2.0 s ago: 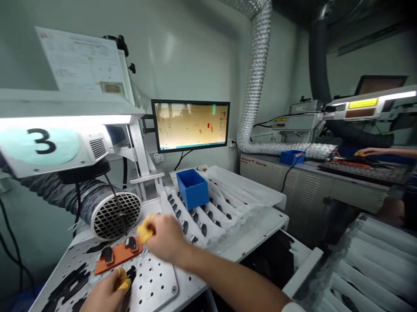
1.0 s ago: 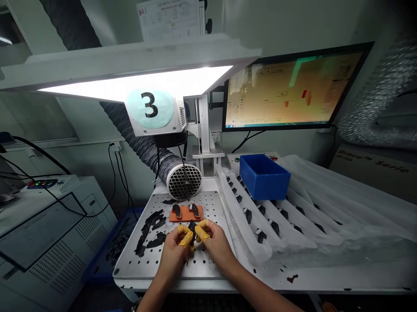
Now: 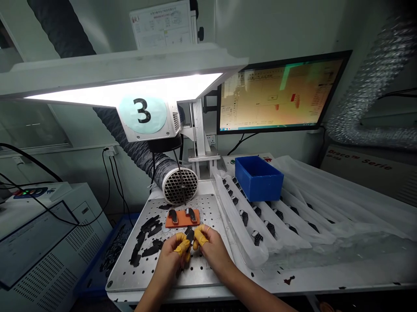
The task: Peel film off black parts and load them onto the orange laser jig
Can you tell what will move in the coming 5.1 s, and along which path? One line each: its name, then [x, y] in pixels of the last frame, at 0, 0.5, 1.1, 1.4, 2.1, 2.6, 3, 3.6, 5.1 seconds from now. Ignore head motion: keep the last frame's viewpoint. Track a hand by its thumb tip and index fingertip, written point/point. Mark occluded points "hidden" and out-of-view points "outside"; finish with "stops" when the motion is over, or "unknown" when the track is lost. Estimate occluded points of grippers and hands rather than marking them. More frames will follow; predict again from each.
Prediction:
right hand: [195, 234]/[195, 239] [193, 238]/[194, 244] [194, 239]/[193, 242] [194, 238]/[193, 241] [195, 245]/[193, 246] [194, 245]/[193, 247] [195, 235]/[194, 241] stops

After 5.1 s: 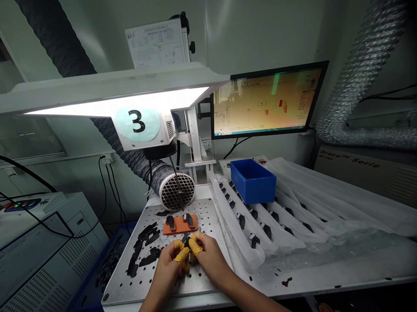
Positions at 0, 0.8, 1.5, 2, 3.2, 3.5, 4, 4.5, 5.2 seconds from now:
left hand: [189, 251]/[187, 256] [182, 238]/[186, 255] [188, 251]/[186, 254] stops

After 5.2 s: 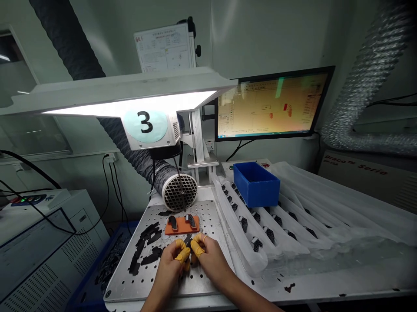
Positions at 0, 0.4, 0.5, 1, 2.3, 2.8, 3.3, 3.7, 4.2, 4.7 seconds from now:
black curved plastic part: [188, 241] [189, 241] [188, 241] [181, 235] [189, 220] stops
left hand: [191, 253]/[187, 255] [189, 247]/[185, 255] [188, 246]/[184, 253] [182, 239]/[180, 247] [184, 246]/[188, 248] [185, 244]/[189, 250] [185, 242]/[190, 248] [186, 243]/[189, 249] [183, 244]/[184, 252] [154, 244]/[158, 237]
right hand: [193, 246]/[194, 250] [198, 249]/[193, 245] [196, 246]/[192, 243] [191, 220]/[190, 219] [188, 218]/[187, 213] [193, 220]/[186, 214] [194, 220]/[189, 213] [195, 224]/[185, 216] [184, 231]/[185, 237] [189, 229]/[192, 230]

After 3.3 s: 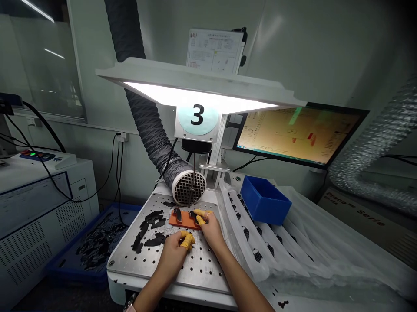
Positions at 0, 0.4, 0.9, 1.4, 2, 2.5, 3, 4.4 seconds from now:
black patterned plastic part: hidden hidden hidden [198, 225] [212, 170] [218, 180] [217, 180] [302, 191]
black curved plastic part: [152, 243] [152, 243] [152, 243] [154, 242] [156, 242] [165, 232] [198, 242] hidden
left hand: [192, 236]/[194, 242] [193, 237]/[194, 243] [190, 236]/[190, 244] [162, 230]/[165, 224] [154, 245]/[157, 239] [165, 236]/[166, 237] [192, 247]/[195, 247] unknown
right hand: [199, 218]/[195, 210] [200, 221]/[191, 212] [192, 225]/[191, 230] [199, 225]/[199, 226] [224, 172]/[217, 170] [228, 186]/[227, 179] [230, 186]/[230, 180] [313, 196]/[311, 199]

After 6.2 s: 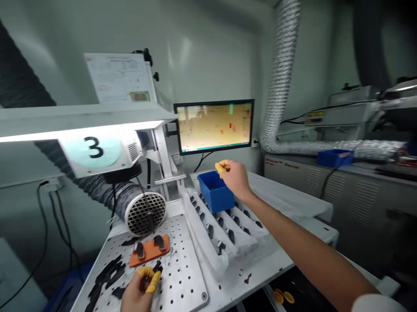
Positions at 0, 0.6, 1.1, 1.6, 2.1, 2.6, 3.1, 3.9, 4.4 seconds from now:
right hand: [219, 169]/[217, 170] [164, 268]/[163, 274] [162, 266]/[162, 270] [162, 264]/[163, 269] [160, 262]/[162, 269] [158, 268]/[159, 271] stops

